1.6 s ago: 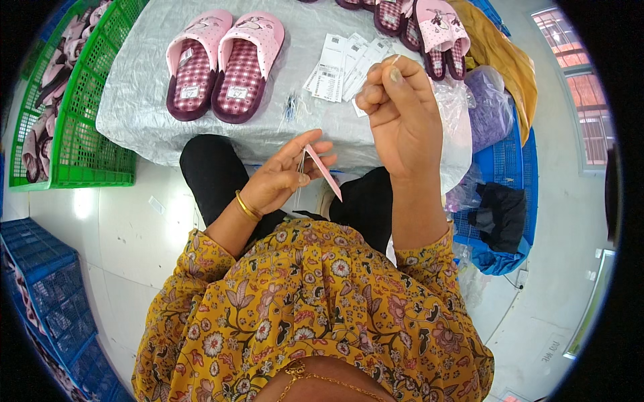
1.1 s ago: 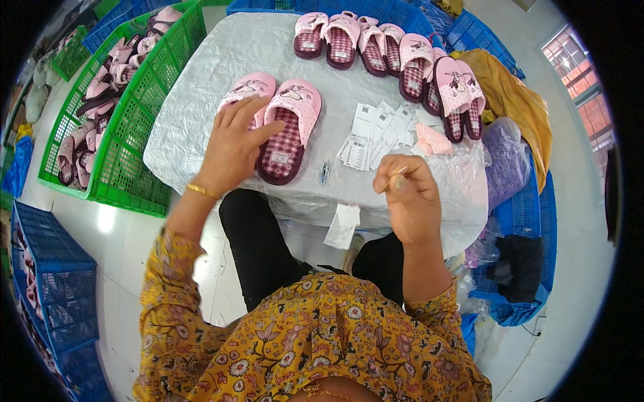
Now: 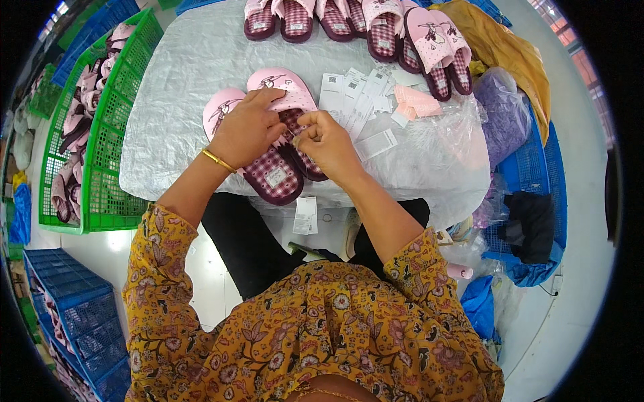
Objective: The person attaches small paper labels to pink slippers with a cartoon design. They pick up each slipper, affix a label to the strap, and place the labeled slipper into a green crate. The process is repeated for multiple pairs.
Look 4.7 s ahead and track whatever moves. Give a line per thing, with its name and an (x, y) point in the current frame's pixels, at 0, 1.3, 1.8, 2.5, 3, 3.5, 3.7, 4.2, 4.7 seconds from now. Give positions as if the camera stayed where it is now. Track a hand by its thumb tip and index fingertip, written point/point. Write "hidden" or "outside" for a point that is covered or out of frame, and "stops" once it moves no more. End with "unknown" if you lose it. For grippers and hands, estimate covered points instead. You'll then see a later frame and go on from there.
pink cartoon slipper, left foot: (257, 151) (255, 152) (247, 157) (246, 156) (244, 155) (246, 154) stops
thin tagging needle with string: (290, 140) (289, 117) hidden hidden hidden hidden hidden hidden hidden
left hand: (276, 129)/(278, 127) (277, 116)/(282, 108) (256, 133)/(261, 125) (265, 140)/(266, 125) (267, 135)/(269, 123) (267, 138)/(268, 126) (266, 138)/(270, 125) (267, 138)/(269, 126) (265, 133)/(272, 125)
right hand: (296, 141)/(301, 125) (290, 128)/(295, 116) (283, 134)/(281, 129) (283, 135)/(279, 121) (281, 132)/(276, 119) (281, 133)/(276, 120) stops

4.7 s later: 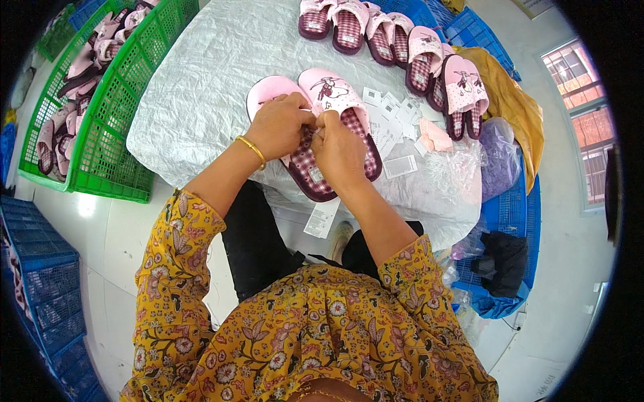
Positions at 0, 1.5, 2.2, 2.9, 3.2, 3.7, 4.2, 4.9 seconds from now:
pink cartoon slipper, left foot: (296, 146) (293, 140) (286, 133) stops
white printed paper label: (322, 218) (319, 215) (351, 214) (379, 168) (363, 155) (357, 162) (354, 163) (359, 161)
pink paper label: hidden hidden hidden (391, 141) (374, 140) (351, 140) hidden hidden
thin tagging needle with string: hidden hidden hidden hidden (340, 164) (332, 152) hidden hidden
left hand: (303, 130)/(311, 125) (303, 133)/(306, 131) (301, 119)/(299, 117) (326, 146)/(325, 142) (341, 161)/(340, 160) (332, 155)/(332, 152) (333, 152)/(331, 147) (339, 140)/(336, 136)
right hand: (321, 135)/(323, 125) (331, 197)/(347, 178) (352, 209)/(360, 196) (387, 191)/(394, 181) (407, 127)/(408, 112) (355, 152)/(357, 137) (351, 144)/(352, 140) (360, 144)/(361, 138)

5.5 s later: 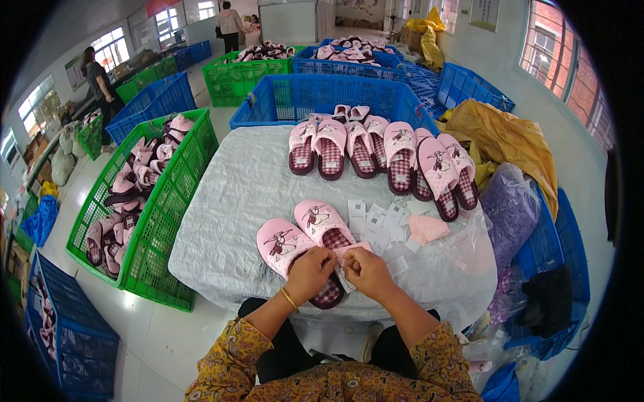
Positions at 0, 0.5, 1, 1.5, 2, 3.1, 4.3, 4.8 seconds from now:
pink cartoon slipper, left foot: (302, 147) (302, 147) (302, 147) (302, 147) (302, 147) (302, 147) (304, 153) (286, 266)
pink cartoon slipper, right foot: (330, 150) (330, 150) (330, 150) (330, 150) (330, 150) (330, 150) (335, 142) (321, 245)
left hand: (334, 262)/(332, 258) (337, 265)/(336, 261) (338, 268)/(337, 264) (337, 267)/(335, 265) (340, 269)/(335, 265) (264, 249)/(264, 240) (255, 262)/(250, 251) (261, 253)/(258, 237)
right hand: (347, 266)/(349, 255) (346, 267)/(350, 257) (347, 268)/(348, 262) (346, 268)/(347, 265) (345, 266)/(345, 260) (314, 259)/(314, 233) (317, 144)/(321, 131) (300, 255)/(304, 235)

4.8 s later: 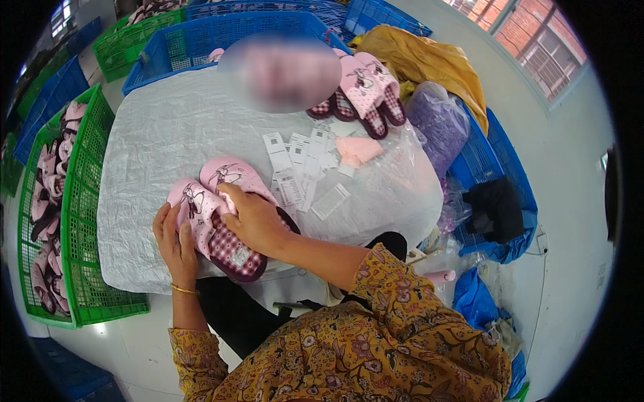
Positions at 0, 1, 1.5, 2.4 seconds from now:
pink cartoon slipper, right foot: (247, 195) (254, 207) stops
pink paper label: hidden (348, 149) (349, 154) (314, 196)
left hand: (184, 226)/(176, 208) (186, 221)/(178, 210) (165, 219)/(157, 208) (324, 192)/(322, 189)
right hand: (227, 213)/(225, 189) (358, 154)/(360, 152) (361, 148)/(361, 147) (387, 210)/(389, 204)

